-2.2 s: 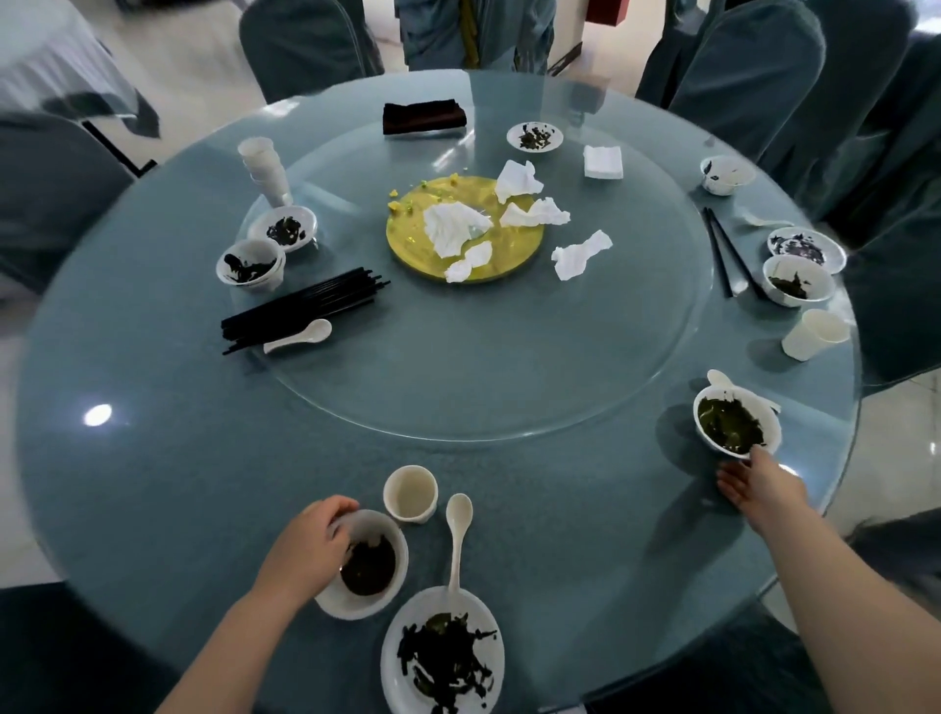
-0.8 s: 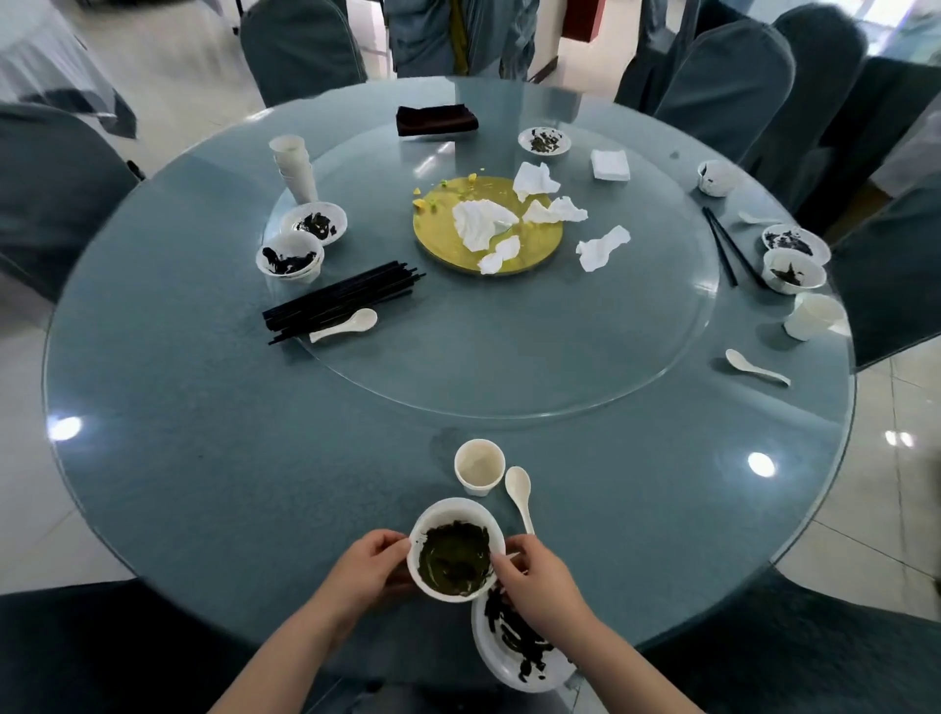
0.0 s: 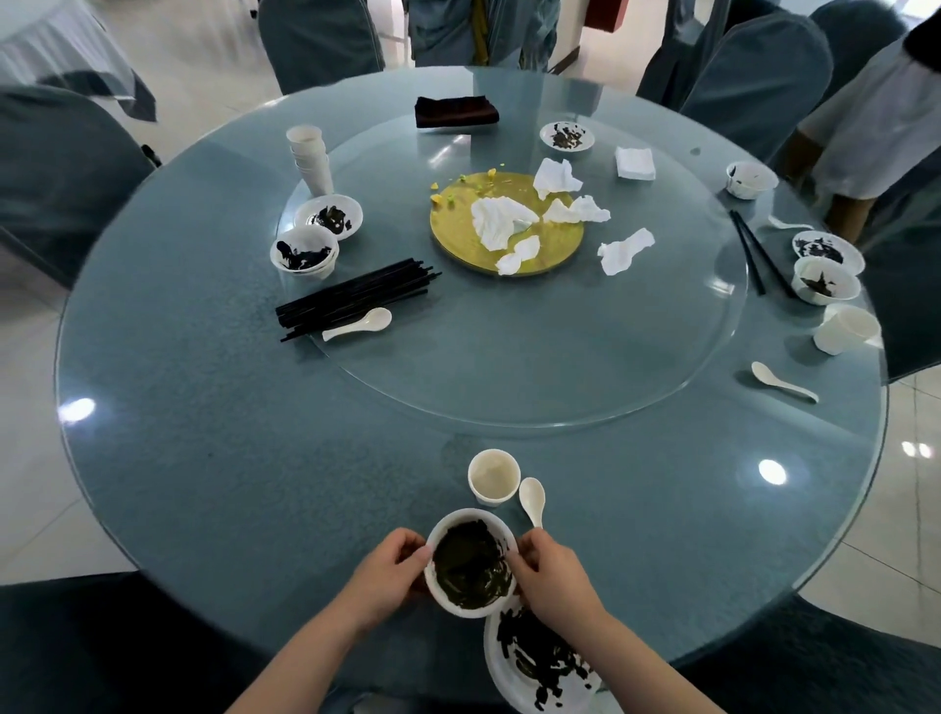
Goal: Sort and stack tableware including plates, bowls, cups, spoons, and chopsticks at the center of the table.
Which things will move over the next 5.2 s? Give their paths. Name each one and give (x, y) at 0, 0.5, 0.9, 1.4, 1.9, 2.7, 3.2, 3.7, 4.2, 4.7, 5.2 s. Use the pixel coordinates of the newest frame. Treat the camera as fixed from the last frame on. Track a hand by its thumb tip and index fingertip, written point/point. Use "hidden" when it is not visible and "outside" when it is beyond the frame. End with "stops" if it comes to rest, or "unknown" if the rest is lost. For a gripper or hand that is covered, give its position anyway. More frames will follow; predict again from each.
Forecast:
white bowl with green leftovers: (470, 562) (415, 531) (396, 498) (431, 460) (459, 455) (487, 450) (534, 362) (567, 364) (583, 361) stops
white plate with dark scraps: (541, 660) (541, 660) (541, 660) (541, 660) (541, 660) (541, 660) (541, 660) (541, 660) (541, 660) (550, 626) (603, 547)
left hand: (430, 550)/(428, 556) (371, 543)/(373, 548) (353, 517)/(357, 521) (396, 482)/(397, 461) (434, 489)/(428, 462) (479, 492)/(463, 412) (448, 441)/(420, 399) (437, 450)/(429, 395) (440, 460)/(448, 404) (440, 468)/(446, 406) (443, 469)/(446, 407)
right hand: (506, 549)/(516, 561) (553, 453)/(541, 409) (576, 457)/(560, 410) (470, 463)/(475, 448) (511, 450)/(519, 484) (521, 424)/(522, 439) (568, 366)/(564, 369) (593, 382)/(605, 355) (598, 486)/(596, 485) (579, 570)/(577, 571) (646, 515)/(640, 522)

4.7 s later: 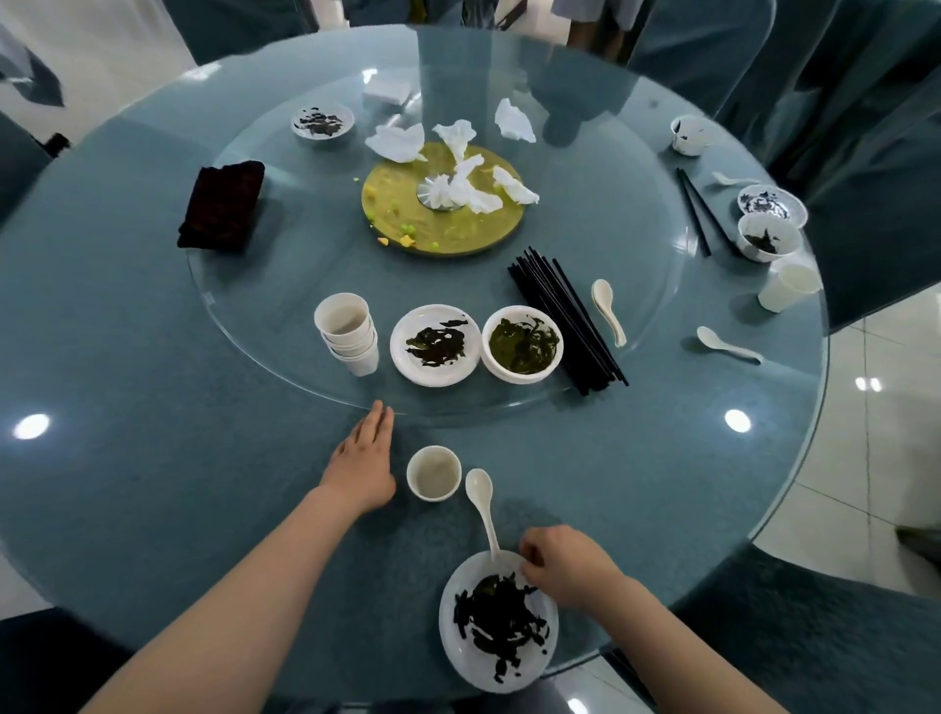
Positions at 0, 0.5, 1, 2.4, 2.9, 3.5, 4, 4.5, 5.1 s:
white plate with dark scraps: (498, 620) (544, 539) (452, 377) (438, 346) stops
white ceramic spoon: (484, 508) (484, 508) (484, 508) (503, 472) (603, 328) (610, 298) (607, 302) (611, 309) (611, 309)
white paper cup: (434, 474) (434, 474) (434, 474) (434, 474) (434, 474) (434, 474) (434, 474) (434, 476) (364, 373)
left hand: (382, 469)/(384, 403) (385, 470)/(384, 404) (382, 470)/(384, 404) (398, 463)/(386, 402) (402, 446)/(393, 387) (401, 446)/(393, 387) (385, 450)/(393, 396) (436, 510)/(417, 434) (389, 407)/(352, 337)
right hand: (527, 559)/(527, 559) (588, 500)/(583, 507) (491, 388)/(488, 390) (526, 474)/(523, 470) (613, 357)/(616, 352) (620, 315)/(620, 320) (609, 323)/(624, 317) (525, 440)/(519, 404) (501, 455)/(495, 398)

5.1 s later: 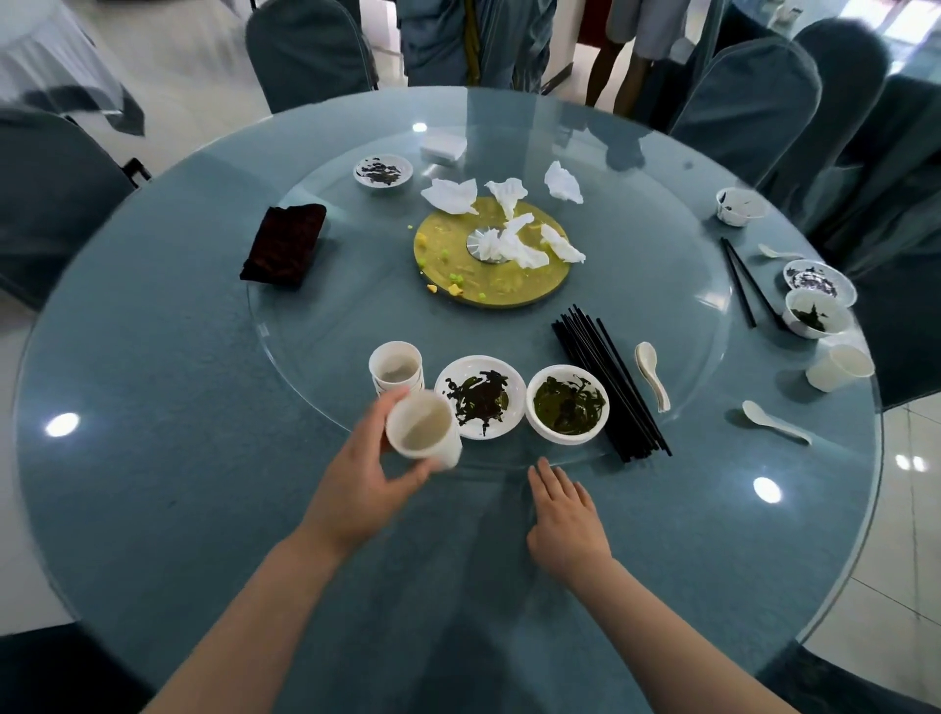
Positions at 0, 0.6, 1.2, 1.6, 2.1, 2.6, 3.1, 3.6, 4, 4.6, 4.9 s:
white paper cup: (423, 430) (405, 367) stops
left hand: (442, 465)/(412, 391) (417, 395)/(386, 341) (423, 411)/(406, 356) (531, 591)/(531, 501) outside outside outside outside outside (891, 347)/(855, 328) (831, 314)/(791, 308)
right hand: (538, 518)/(535, 457) (536, 519)/(534, 457) (554, 527)/(571, 474) (673, 634)/(709, 574) outside outside outside outside outside outside/(935, 296) (866, 247)/(846, 240)

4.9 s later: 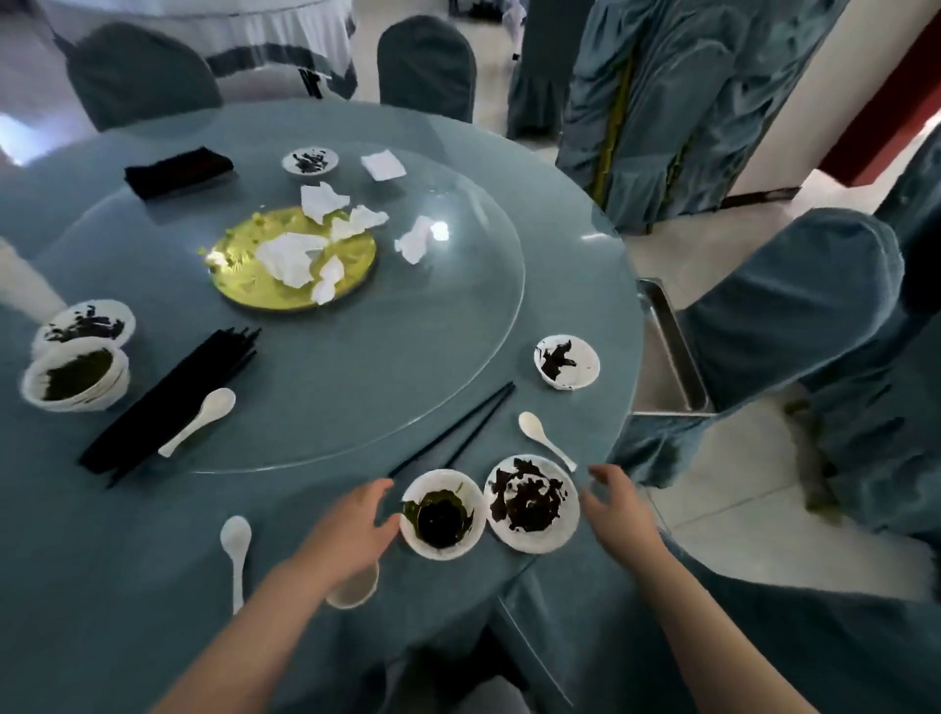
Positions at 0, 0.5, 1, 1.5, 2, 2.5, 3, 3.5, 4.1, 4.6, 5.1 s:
round glass turntable: (279, 294) (279, 294) (279, 294) (279, 294) (279, 294) (279, 294) (279, 294) (279, 294) (279, 294) (279, 294) (313, 288)
white bowl with dark leaf bits: (566, 362) (567, 361) (497, 438) (451, 491) stops
white ceramic spoon: (237, 556) (237, 556) (237, 556) (237, 556) (237, 556) (236, 549) (287, 486) (439, 447) (489, 418) (535, 412) (527, 403)
white ceramic spoon: (543, 437) (543, 437) (543, 437) (543, 437) (543, 437) (540, 432) (503, 411) (439, 450) (490, 425) (535, 418) hidden
white paper cup: (354, 586) (354, 586) (354, 586) (354, 586) (354, 586) (354, 586) (354, 586) (354, 586) (361, 576) (366, 568) (345, 524)
left hand: (400, 511)/(391, 474) (411, 495)/(411, 500) (408, 493)/(405, 500) (409, 495)/(409, 500) (382, 489)/(381, 490) (254, 588)/(237, 587) (299, 513)/(295, 515) (438, 489)/(440, 485) (414, 495)/(421, 475) (387, 581)/(368, 522) (364, 528)/(345, 489)
right hand: (580, 491)/(589, 471) (585, 374)/(588, 391) (526, 438)/(520, 442) (489, 476)/(491, 479) (502, 454)/(504, 455) (557, 451)/(562, 453) (510, 431)/(515, 442) (448, 477)/(451, 488) (496, 442)/(497, 452) (552, 424)/(559, 433) (453, 418)/(434, 384)

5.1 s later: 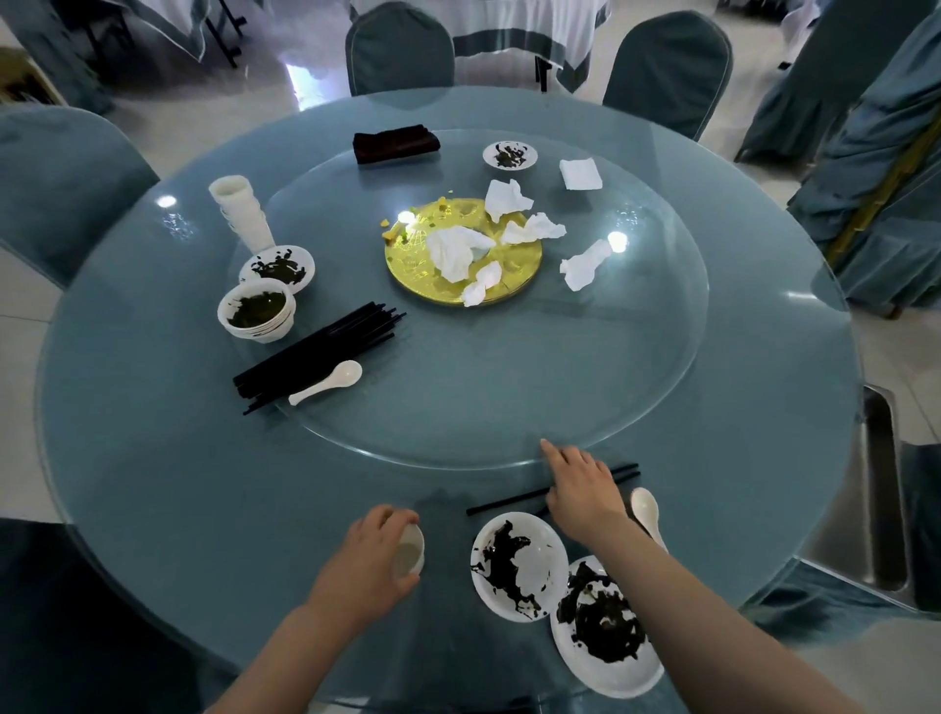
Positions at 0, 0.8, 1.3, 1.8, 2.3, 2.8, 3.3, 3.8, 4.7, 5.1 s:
white bowl with dark leaf bits: (519, 567) (519, 567) (519, 567) (519, 567) (519, 567) (519, 567) (519, 567) (519, 571) (462, 421) (467, 396)
white paper cup: (406, 551) (374, 489) (344, 474) (324, 411) (284, 314) (300, 342) stops
left hand: (421, 564)/(419, 513) (383, 506)/(376, 452) (361, 493)/(337, 441) (341, 429)/(313, 378) (299, 325)/(261, 283) (319, 355)/(275, 320) (354, 411)/(344, 368) (461, 548)/(463, 543) (424, 443)/(426, 397) (439, 422)/(423, 372)
right hand: (553, 483)/(546, 436) (546, 458)/(555, 420) (491, 486)/(489, 438) (524, 469)/(544, 429) (563, 459)/(588, 416) (572, 457)/(595, 413) (580, 475)/(581, 446) (565, 555)/(560, 557) (507, 435)/(499, 416) (497, 413)/(496, 397)

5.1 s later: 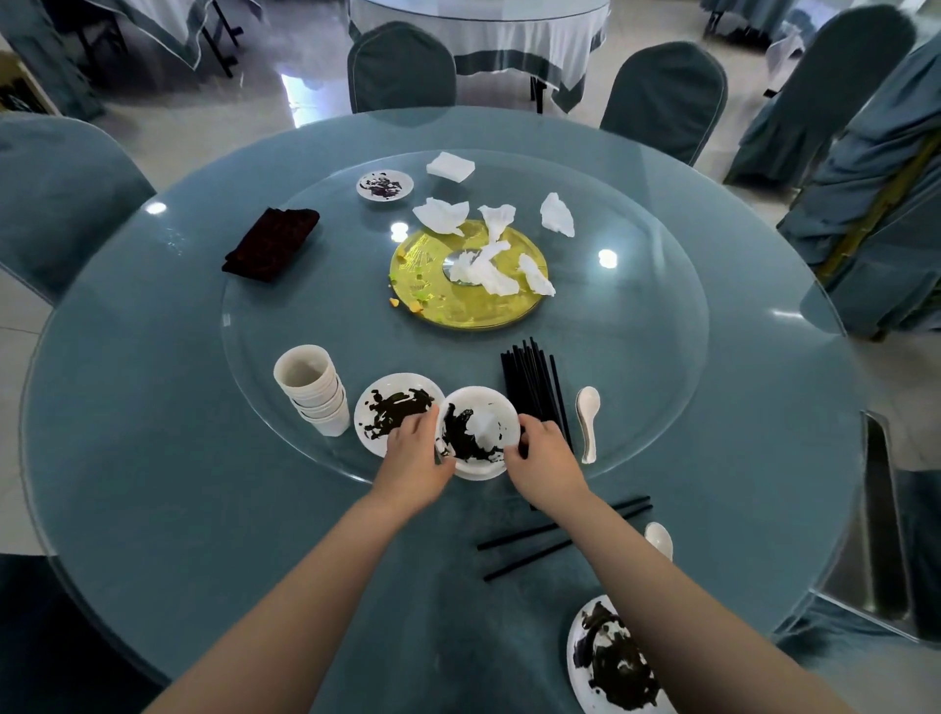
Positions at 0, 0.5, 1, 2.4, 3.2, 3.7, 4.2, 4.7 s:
white plate with dark scraps: (619, 661) (619, 661) (642, 680) (392, 428) (397, 413) stops
pair of black chopsticks: (557, 539) (557, 539) (557, 539) (557, 539) (557, 539) (571, 540) (564, 603) (569, 615)
left hand: (452, 454)/(434, 402) (442, 467)/(435, 427) (466, 582)/(463, 531) (364, 460)/(369, 454) (393, 455)/(358, 431) (393, 477)/(364, 439) (484, 601)/(486, 551) (494, 609)/(482, 625)
right hand: (511, 446)/(509, 428) (547, 488)/(558, 450) (676, 649)/(675, 628) (531, 534)/(518, 493) (579, 558)/(569, 516) (590, 543)/(574, 516) (579, 592)/(568, 594) (566, 612)/(552, 593)

